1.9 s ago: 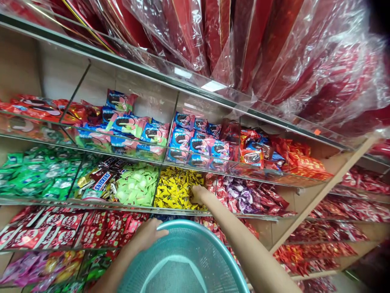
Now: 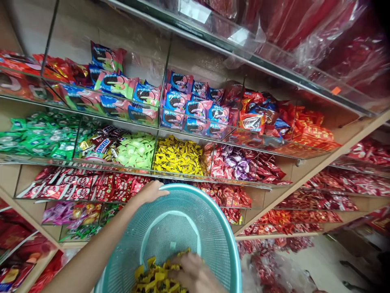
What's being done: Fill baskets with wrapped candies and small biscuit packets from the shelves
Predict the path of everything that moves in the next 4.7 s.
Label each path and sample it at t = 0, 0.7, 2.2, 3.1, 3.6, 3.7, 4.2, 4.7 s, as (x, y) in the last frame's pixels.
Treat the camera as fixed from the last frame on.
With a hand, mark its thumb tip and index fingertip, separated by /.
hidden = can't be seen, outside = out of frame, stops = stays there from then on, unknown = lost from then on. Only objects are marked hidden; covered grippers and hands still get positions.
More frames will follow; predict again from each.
teal plastic mesh basket: (169, 247) (173, 239) (173, 248) (174, 241) (175, 237) (174, 238) (175, 236) (175, 231)
right hand: (176, 287)/(171, 263) (185, 177)/(184, 173) (203, 255)/(201, 253) (183, 179)/(184, 176) (190, 179)/(192, 173) (192, 179)/(190, 172) (191, 167)/(191, 160) (192, 177)/(187, 170)

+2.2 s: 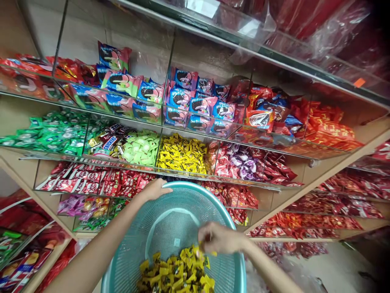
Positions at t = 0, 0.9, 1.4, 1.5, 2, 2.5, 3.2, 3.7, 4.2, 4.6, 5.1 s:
teal plastic mesh basket: (175, 244) (176, 237) (177, 234) (176, 234) (178, 233) (178, 227) (179, 230) (178, 254) (178, 250) (177, 234) (178, 228)
small bunch of yellow wrapped candies: hidden hidden hidden hidden hidden hidden hidden (200, 166) (155, 248) hidden hidden
right hand: (205, 253)/(203, 251) (186, 177)/(187, 174) (194, 177)/(196, 171) (195, 177)/(194, 170) (195, 165)/(195, 159) (196, 176)/(191, 168) (191, 165)/(195, 159) (193, 173)/(194, 168) (148, 261)/(149, 252) (146, 281)/(135, 264) (175, 178)/(171, 175)

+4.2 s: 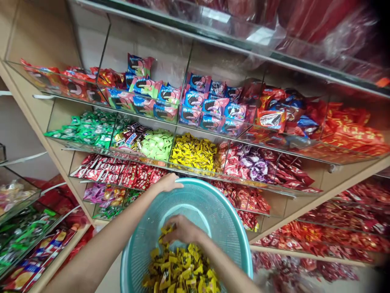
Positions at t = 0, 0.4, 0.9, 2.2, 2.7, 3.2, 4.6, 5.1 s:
teal plastic mesh basket: (186, 240) (186, 226) (187, 220) (187, 221) (188, 231) (189, 242) (185, 236) (184, 239)
small bunch of yellow wrapped candies: hidden hidden hidden (204, 155) (191, 182) (160, 242) hidden hidden
right hand: (160, 243)/(160, 237) (157, 263)/(147, 247) (187, 170)/(184, 168) (198, 158)/(199, 154) (193, 182)/(189, 175) (157, 252)/(153, 244) unknown

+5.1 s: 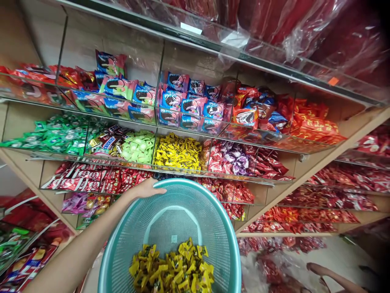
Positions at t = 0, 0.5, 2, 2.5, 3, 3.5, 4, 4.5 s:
teal plastic mesh basket: (171, 242) (167, 246) (171, 231) (171, 228) (172, 225) (173, 224) (172, 226) (169, 231)
left hand: (166, 192)/(159, 194) (171, 190)/(165, 191) (171, 185)/(165, 187) (170, 185)/(165, 188) (170, 185)/(165, 187) (169, 185)/(165, 187) (169, 185)/(165, 187) (164, 183)/(169, 181)

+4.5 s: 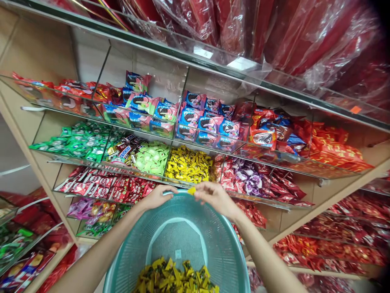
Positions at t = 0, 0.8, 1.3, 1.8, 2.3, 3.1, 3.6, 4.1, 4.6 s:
teal plastic mesh basket: (177, 250) (178, 254) (178, 257) (178, 263) (179, 266) (177, 250) (178, 242) (180, 233) (182, 230)
yellow wrapped candy: (192, 191) (175, 207) (176, 205) (188, 261) hidden hidden hidden hidden hidden
left hand: (175, 196)/(178, 194) (176, 202)/(174, 203) (177, 199)/(174, 202) (179, 200)/(181, 197) stops
right hand: (195, 191)/(193, 189) (181, 206)/(180, 208) (182, 204)/(181, 202) (189, 264)/(191, 260) (190, 269)/(186, 262) (180, 219)/(178, 211) (190, 187)/(194, 180) (194, 181)/(192, 173) (187, 186)/(194, 182)

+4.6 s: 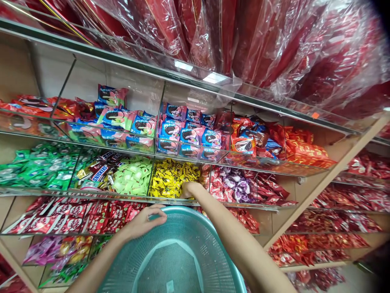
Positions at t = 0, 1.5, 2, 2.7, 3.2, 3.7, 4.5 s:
teal plastic mesh basket: (172, 260) outside (168, 276) (170, 263) (176, 234) (173, 226) (175, 228)
left hand: (167, 219)/(168, 220) (167, 219)/(166, 222) (164, 219)/(164, 222) (164, 219)/(163, 222) (161, 218)/(161, 222) (161, 214)/(157, 223) (163, 213)/(156, 222)
right hand: (176, 204)/(184, 197) outside/(189, 288) unknown

